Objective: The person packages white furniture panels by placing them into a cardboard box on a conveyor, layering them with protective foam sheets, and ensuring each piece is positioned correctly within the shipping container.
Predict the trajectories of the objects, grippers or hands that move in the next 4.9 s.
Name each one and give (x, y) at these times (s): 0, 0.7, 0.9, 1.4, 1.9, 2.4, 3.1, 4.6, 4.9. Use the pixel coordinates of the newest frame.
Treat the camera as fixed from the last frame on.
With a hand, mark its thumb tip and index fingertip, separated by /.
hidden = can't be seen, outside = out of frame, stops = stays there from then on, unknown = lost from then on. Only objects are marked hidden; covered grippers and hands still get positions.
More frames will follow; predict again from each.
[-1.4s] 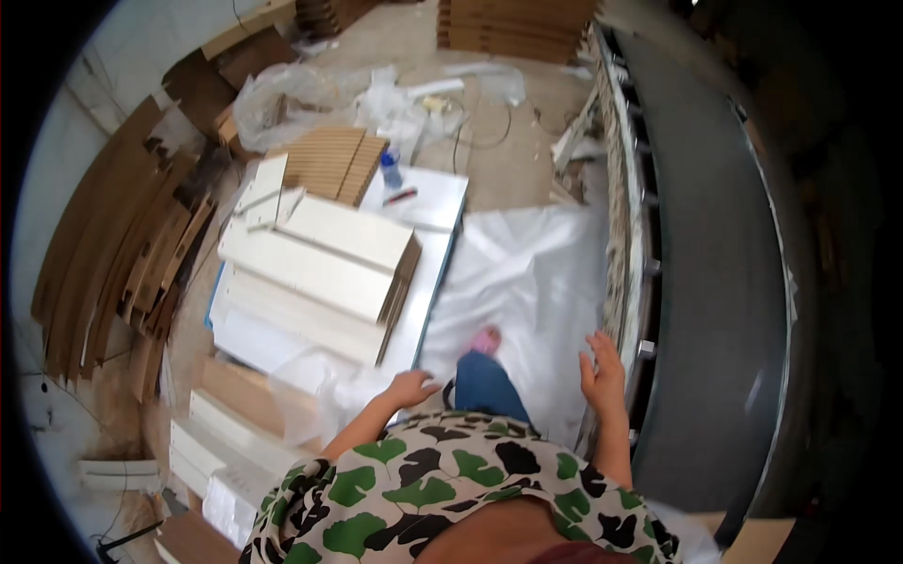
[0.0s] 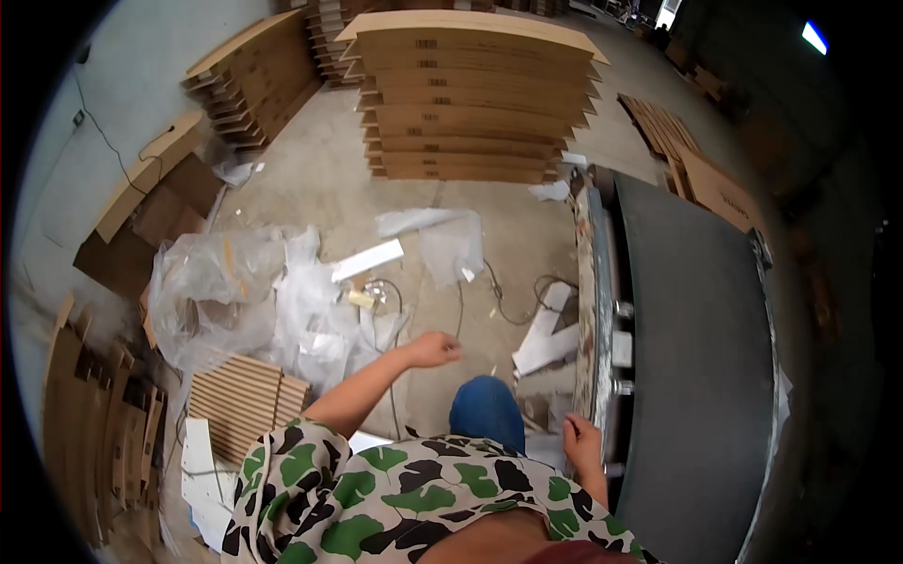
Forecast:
long cardboard box with white foam lining: (473, 35) (473, 35) (473, 35) (488, 17) (569, 15) (700, 246) (759, 496) outside outside
long printed cardboard box: (473, 68) (473, 68) (473, 68) (473, 68) (473, 68) (570, 40) (722, 174) (825, 412) (825, 412)
left hand: (457, 353)/(448, 351) (440, 171)/(436, 177) (469, 118)/(466, 123) (494, 69)/(501, 59) (474, 68)/(475, 65) (523, 29)/(521, 23) (666, 170)/(666, 159) (853, 391)/(854, 381) unknown
right hand: (569, 421)/(570, 413) (530, 67)/(534, 55) (513, 41)/(514, 26) (530, 16)/(535, 15) (585, 31)/(592, 27) (744, 382)/(751, 391) (698, 440)/(711, 456) outside outside

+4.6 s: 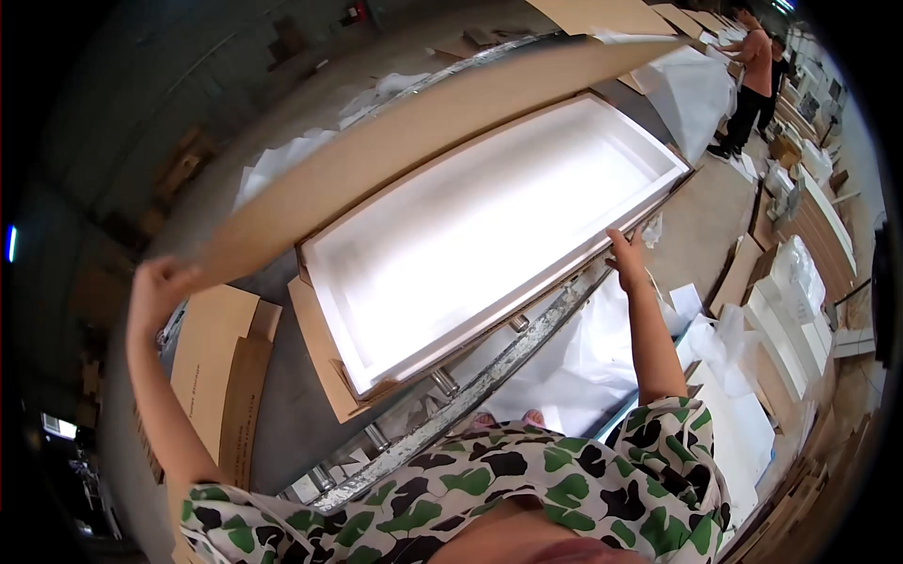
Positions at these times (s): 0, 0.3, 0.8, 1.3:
long cardboard box with white foam lining: (473, 237) (455, 233) (479, 223) (548, 210)
left hand: (198, 266)/(192, 266) (246, 158)/(238, 131) (344, 208)/(329, 208) (512, 252)/(521, 236)
right hand: (611, 231)/(632, 224) (609, 242)/(613, 239) (619, 204)/(622, 212) (598, 432)/(600, 439)

